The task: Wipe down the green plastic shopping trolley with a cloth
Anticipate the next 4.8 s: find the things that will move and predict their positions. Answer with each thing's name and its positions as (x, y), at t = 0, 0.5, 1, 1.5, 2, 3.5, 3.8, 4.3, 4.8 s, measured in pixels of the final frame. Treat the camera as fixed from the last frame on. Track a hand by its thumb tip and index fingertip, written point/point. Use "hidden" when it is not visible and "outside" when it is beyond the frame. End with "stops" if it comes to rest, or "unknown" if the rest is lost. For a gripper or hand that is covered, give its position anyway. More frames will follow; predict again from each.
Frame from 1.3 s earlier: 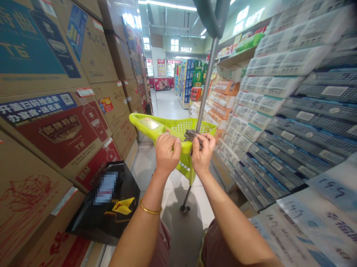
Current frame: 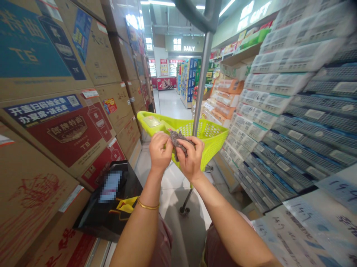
green plastic shopping trolley: (190, 136) (188, 134) (188, 135) (186, 138) (189, 140) (195, 146) (198, 147) (195, 142) (193, 142)
gray cloth: (178, 141) (183, 138) (183, 140) (169, 135) (174, 143) (173, 142) (186, 98) (178, 115) (178, 113)
left hand: (171, 138)/(171, 148) (172, 139)/(176, 144) (175, 138)/(174, 147) (163, 139)/(164, 146) (174, 151)/(170, 136) (167, 139)/(165, 124) (169, 134)/(167, 138) (174, 124)/(178, 123) (175, 120)/(181, 128)
right hand: (179, 147)/(177, 140) (186, 144)/(185, 137) (184, 148)/(182, 142) (171, 147)/(168, 141) (173, 152)/(173, 145) (178, 149)/(172, 139) (186, 111)/(189, 89) (180, 118)/(178, 103) (178, 126)/(177, 108)

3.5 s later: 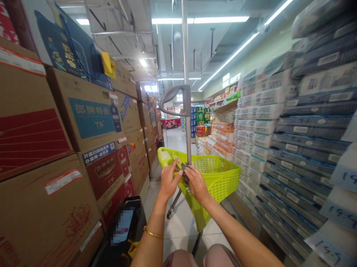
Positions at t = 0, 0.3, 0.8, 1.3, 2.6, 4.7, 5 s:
gray cloth: (185, 174) (192, 145) (187, 154) (188, 153) (186, 128) (184, 158) (180, 135)
left hand: (181, 171)/(178, 160) (182, 167)/(180, 171) (185, 160)/(187, 159) (186, 158)/(190, 162) (187, 164)/(188, 159) (176, 143)/(178, 138) (173, 148)/(179, 145)
right hand: (190, 179)/(185, 171) (193, 152)/(193, 140) (189, 156)/(187, 146) (188, 161)/(187, 149) (187, 133)/(185, 121) (180, 154)/(180, 151) (178, 134)/(180, 129)

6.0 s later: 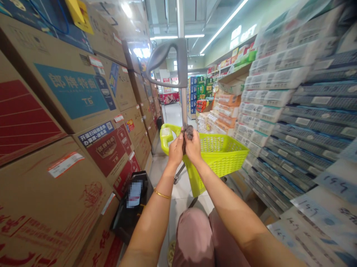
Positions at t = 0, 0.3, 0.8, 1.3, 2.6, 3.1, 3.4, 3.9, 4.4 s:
gray cloth: (188, 133) (188, 150) (189, 134) (190, 151) (193, 155) (187, 155) (190, 165) (187, 158) (189, 170)
left hand: (182, 134)/(185, 129) (184, 136)/(185, 128) (185, 143)/(186, 135) (186, 146)/(186, 134) (185, 157)/(177, 154) (183, 159)/(186, 160) stops
right hand: (186, 132)/(185, 128) (190, 153)/(186, 143) (186, 135)/(186, 132) (190, 152)/(186, 144) (196, 159)/(192, 150) (190, 160)/(184, 156) (193, 170)/(186, 167) (188, 160)/(184, 157) (191, 173)/(186, 172)

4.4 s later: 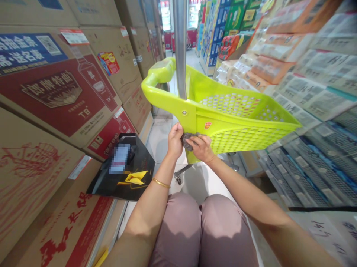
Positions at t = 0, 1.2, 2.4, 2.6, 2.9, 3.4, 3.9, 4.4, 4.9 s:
green plastic shopping trolley: (215, 117) (211, 113) (210, 112) (212, 110) stops
gray cloth: (189, 141) (182, 118) (188, 140) (190, 135) (188, 135) (190, 141) (194, 146) (190, 145) (187, 130)
left hand: (181, 124)/(186, 125) (180, 122)/(181, 121) (181, 128)/(184, 127) (184, 134)/(185, 129) (187, 134)/(187, 133) (186, 135)/(186, 133) stops
right hand: (191, 145)/(183, 143) (186, 120)/(180, 115) (189, 141)/(183, 138) (193, 138)/(187, 132) (190, 137)/(185, 132) (189, 145)/(185, 141) (195, 146)/(191, 145) (191, 145)/(188, 143) (188, 133)/(187, 129)

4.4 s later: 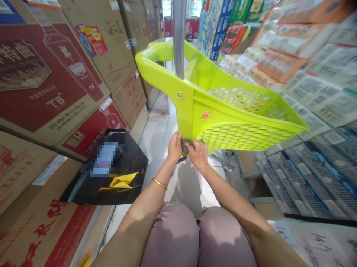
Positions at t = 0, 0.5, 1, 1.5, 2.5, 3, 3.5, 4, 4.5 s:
green plastic shopping trolley: (213, 105) (213, 106) (213, 106) (213, 104) hidden (216, 103) (219, 104) (218, 107) (222, 104)
gray cloth: (187, 146) (184, 130) (187, 148) (187, 145) (187, 146) (191, 122) (192, 130) (192, 121) (205, 121)
left hand: (181, 134)/(183, 131) (181, 135)/(183, 132) (181, 134)/(185, 131) (185, 140)/(183, 134) unknown
right hand: (188, 146)/(185, 144) (186, 133)/(184, 128) (188, 147)/(185, 145) (189, 145)/(186, 142) (190, 145)/(186, 143) (195, 125)/(189, 121) (194, 133)/(190, 128) (194, 122)/(189, 118) (208, 126)/(204, 117)

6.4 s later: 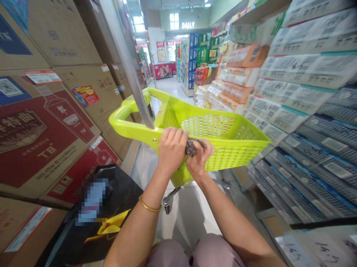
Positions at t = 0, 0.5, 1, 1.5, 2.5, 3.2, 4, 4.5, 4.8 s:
green plastic shopping trolley: (190, 137) (189, 137) (189, 140) (187, 141) (180, 140) (172, 136) (173, 134) (173, 133) (170, 132)
gray cloth: (192, 147) (212, 148) (189, 140) (207, 143) (200, 141) (185, 143) (179, 142) (202, 140) (184, 138)
left hand: (187, 139)/(188, 135) (186, 140)/(189, 134) (182, 143)/(184, 138) (180, 143)/(181, 140) (174, 141)/(175, 137) (167, 145)/(173, 137) (171, 144)/(175, 137) stops
right hand: (194, 149)/(191, 142) (215, 152)/(214, 141) (195, 148)/(191, 136) (211, 149)/(206, 139) (206, 147)/(202, 139) (191, 148)/(186, 138) (184, 149)/(178, 137) (204, 145)/(202, 139) (182, 140)/(185, 135)

